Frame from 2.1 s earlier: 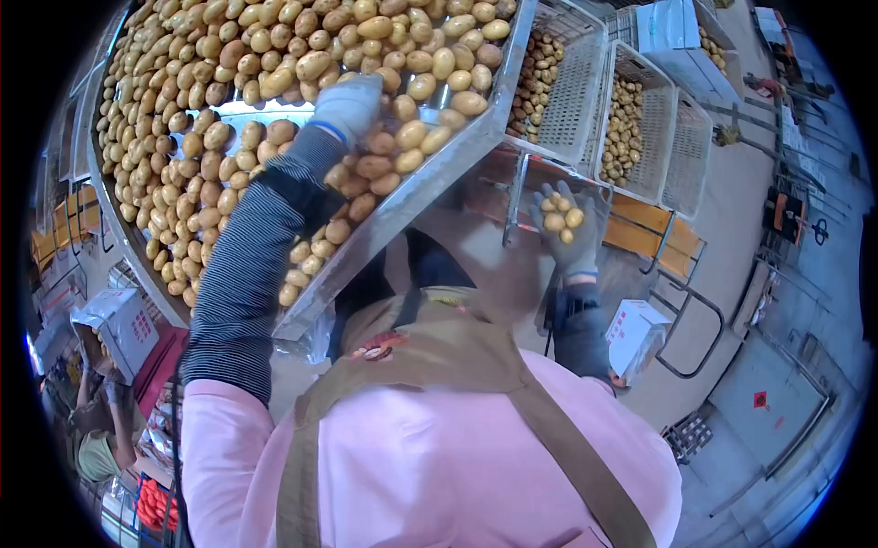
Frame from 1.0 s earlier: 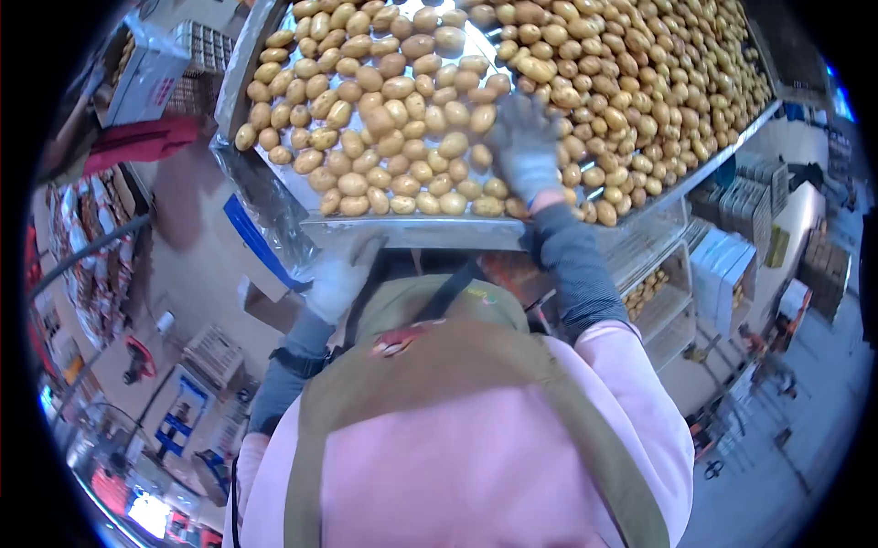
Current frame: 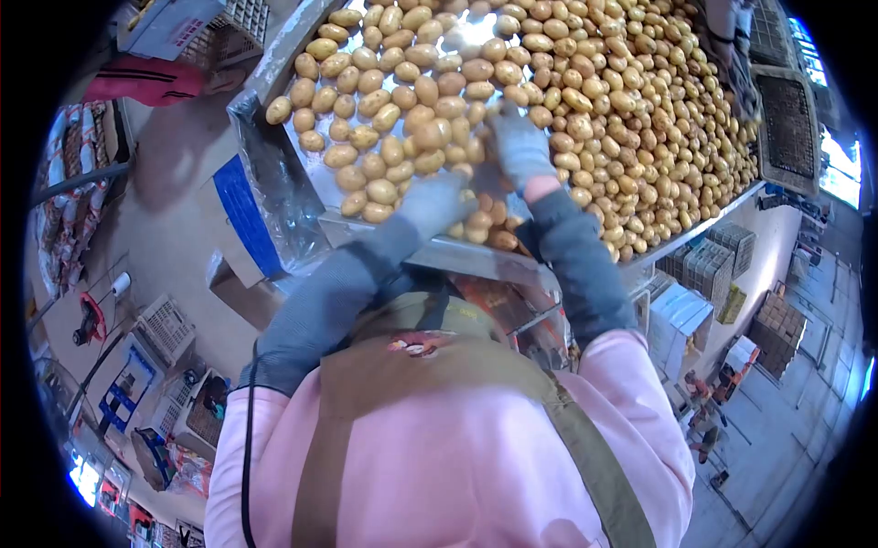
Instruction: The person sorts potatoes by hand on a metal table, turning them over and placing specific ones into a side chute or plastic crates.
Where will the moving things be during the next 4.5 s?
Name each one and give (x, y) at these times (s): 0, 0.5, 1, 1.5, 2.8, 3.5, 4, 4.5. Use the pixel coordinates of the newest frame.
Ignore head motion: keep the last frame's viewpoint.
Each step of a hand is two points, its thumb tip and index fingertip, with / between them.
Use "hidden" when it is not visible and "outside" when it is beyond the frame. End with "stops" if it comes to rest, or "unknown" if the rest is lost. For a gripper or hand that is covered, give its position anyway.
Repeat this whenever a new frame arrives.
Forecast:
handful of yellow potatoes: hidden (436, 136) (495, 110) (510, 182) hidden hidden hidden hidden
left hand: (472, 203)/(461, 191) (404, 76)/(409, 67) (464, 3)/outside (498, 151)/(513, 148) (286, 207)/(286, 190) (295, 153)/(283, 134) (299, 151)/(286, 128) (297, 114)/(280, 109)
right hand: (494, 134)/(493, 122) (443, 115)/(415, 119) (464, 116)/(488, 84) (481, 199)/(510, 163) (560, 306)/(582, 295) (331, 202)/(318, 177) (350, 196)/(344, 153) (334, 111)/(333, 77)

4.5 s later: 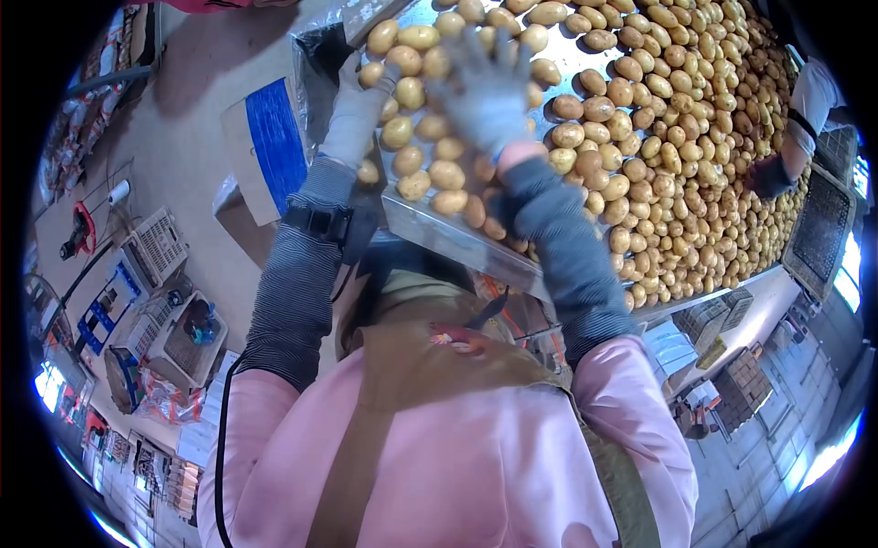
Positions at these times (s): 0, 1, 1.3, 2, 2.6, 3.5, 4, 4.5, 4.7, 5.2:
oval yellow potato: hidden (386, 111) (428, 132) (480, 219) hidden hidden hidden hidden hidden hidden
few tan potatoes: hidden hidden hidden hidden hidden (594, 271) (566, 365) hidden hidden hidden
left hand: (391, 70)/(366, 54) (407, 123)/(381, 99) (403, 107)/(441, 130) (495, 243)/(493, 201) (440, 188)/(446, 186) (583, 113)/(584, 92) (603, 322)/(616, 303) (532, 284)/(547, 271) (483, 246)/(488, 222) (413, 151)/(394, 123)
right hand: (438, 81)/(450, 41) (500, 207)/(512, 172) (441, 166)/(455, 90) (459, 234)/(483, 190) (523, 208)/(549, 174) (617, 258)/(590, 250) (594, 355)/(579, 340) (558, 442)/(558, 435) (592, 335)/(603, 328) (552, 100)/(578, 70)

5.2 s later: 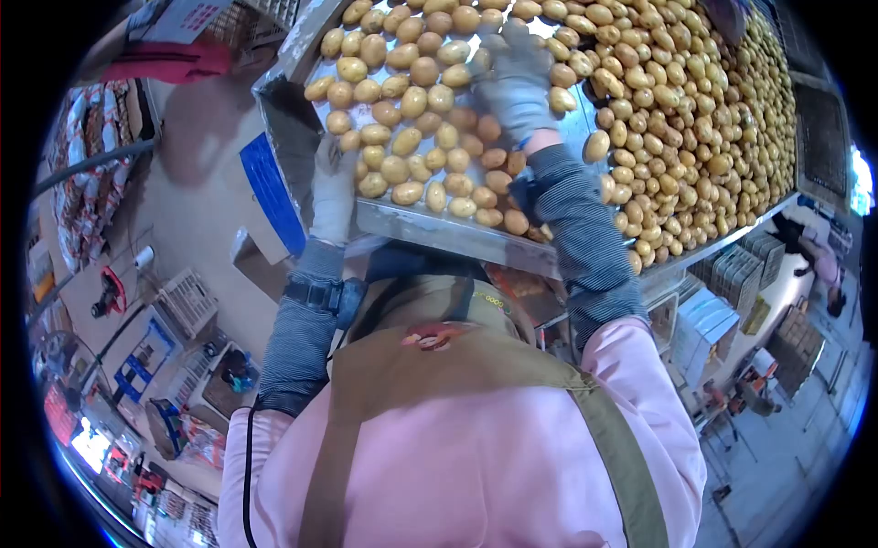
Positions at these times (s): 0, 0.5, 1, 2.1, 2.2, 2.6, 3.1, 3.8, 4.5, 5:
pair of tan potatoes: hidden hidden hidden (610, 343) (643, 327) hidden hidden hidden hidden hidden
left hand: (351, 148)/(336, 132) (326, 132)/(304, 109) (378, 133)/(369, 127) (480, 123)/(482, 123) (413, 89)/(420, 85) (386, 187)/(386, 166) (408, 154)/(417, 141) (442, 168)/(435, 159) (349, 140)/(349, 134) (345, 142)/(365, 152)
right hand: (464, 69)/(482, 36) (457, 199)/(459, 178) (507, 153)/(515, 133) (621, 331)/(608, 324) (657, 328)/(651, 317) (497, 209)/(528, 167) (455, 165)/(463, 123) (547, 123)/(546, 118) (474, 85)/(490, 68) (518, 130)/(522, 100)

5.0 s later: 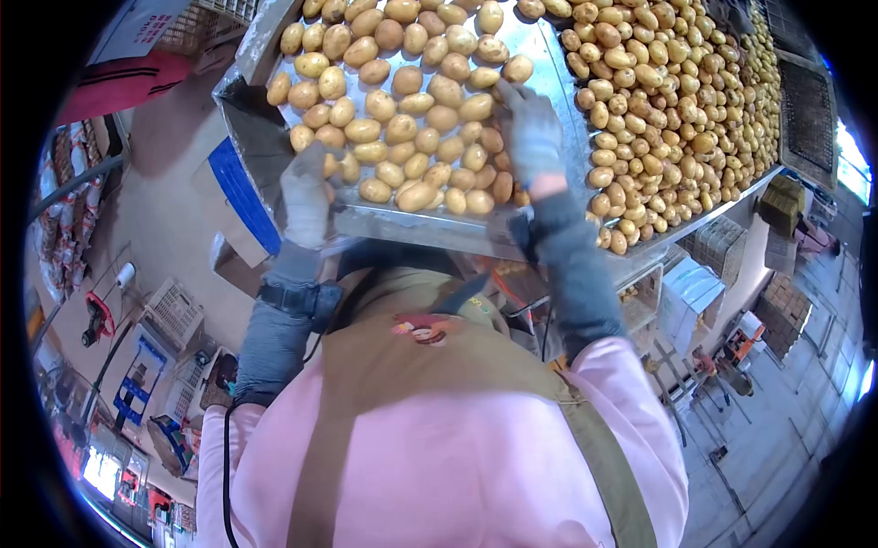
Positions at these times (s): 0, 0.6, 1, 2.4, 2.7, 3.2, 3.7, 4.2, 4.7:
left hand: (315, 146)/(336, 154) (414, 202)/(417, 182) (336, 130)/(326, 105) (404, 55)/(405, 51) (404, 48)/(406, 46) (310, 20)/(304, 13) (324, 97)/(335, 68) (315, 53)/(310, 34) (355, 131)/(353, 100)
right hand: (496, 118)/(499, 87) (566, 313)/(572, 301) (394, 211)/(394, 160) (436, 91)/(439, 56) outside outside (385, 46)/(379, 9) (322, 53)/(327, 14) (404, 155)/(397, 118)

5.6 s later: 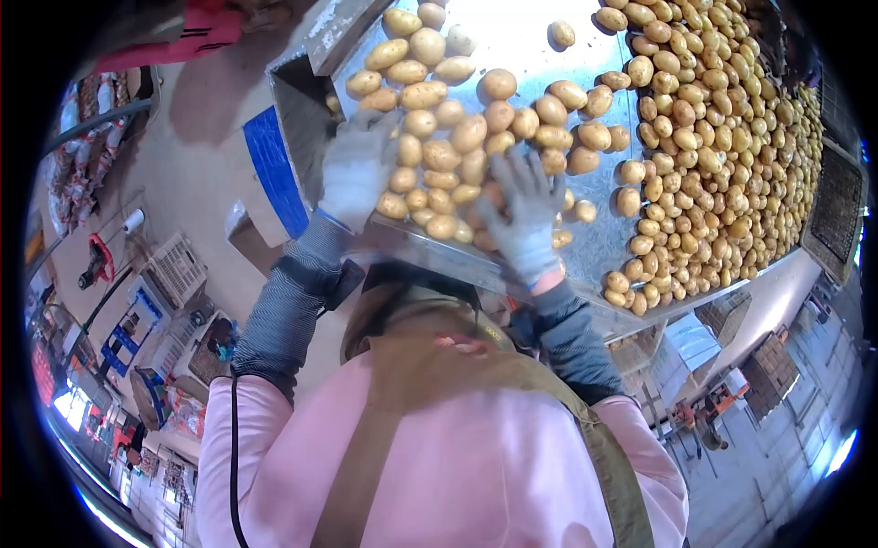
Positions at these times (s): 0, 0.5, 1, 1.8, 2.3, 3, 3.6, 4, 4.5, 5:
few small yellow potatoes: hidden hidden hidden hidden hidden hidden hidden (555, 126) (584, 277) (564, 364)
left hand: (395, 147)/(393, 118) (332, 129)/(342, 117) (353, 111)/(362, 117) (438, 85)/(436, 55) outside outside (592, 41)/(595, 27) (546, 62)/(553, 31) (598, 202)/(608, 170) (592, 202)/(618, 215)
right hand: (483, 201)/(497, 157) (399, 187)/(387, 152) (514, 203)/(519, 177) (499, 198)/(512, 148) (591, 21)/outside (614, 33)/(633, 14) (539, 114)/(537, 103) (544, 129)/(551, 109) (564, 281)/(606, 237) (582, 371)/(582, 359)

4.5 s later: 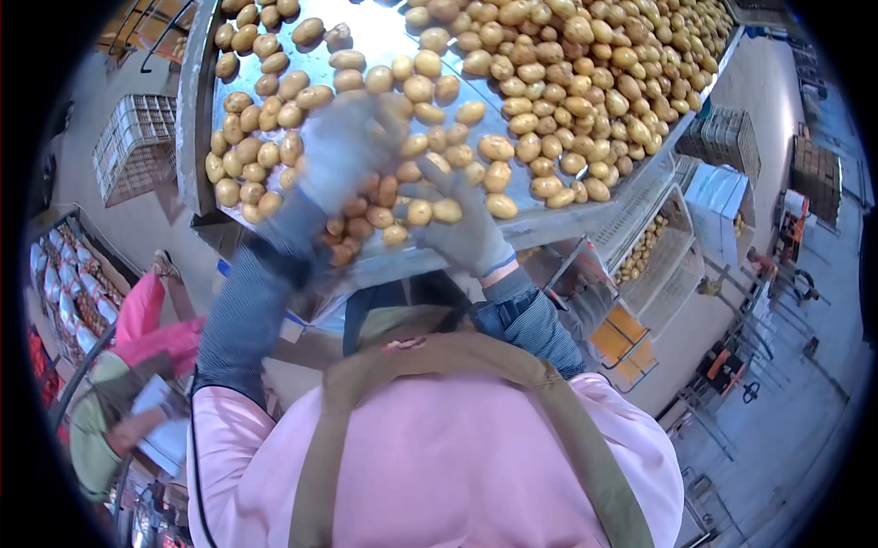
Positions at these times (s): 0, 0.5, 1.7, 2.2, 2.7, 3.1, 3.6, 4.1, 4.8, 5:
few small yellow potatoes: (434, 211) (584, 293) hidden hidden hidden hidden hidden hidden hidden hidden
left hand: (405, 142)/(396, 111) (443, 139)/(480, 129) (543, 185)/(527, 160) (528, 191)/(540, 176) (457, 157)/(457, 159) (497, 217)/(496, 205) (473, 108)/(482, 97) (524, 238)/(534, 212) (455, 102)/(454, 94) (475, 144)/(466, 132)
right hand: (417, 227)/(423, 163) (604, 289)/(599, 277) (598, 281)/(599, 269) (655, 238)/(662, 236) (491, 149)/(489, 118) (521, 235)/(532, 205) (566, 174)/(569, 156) (525, 211)/(537, 178) (581, 152)/(590, 139) (571, 147)/(580, 131)

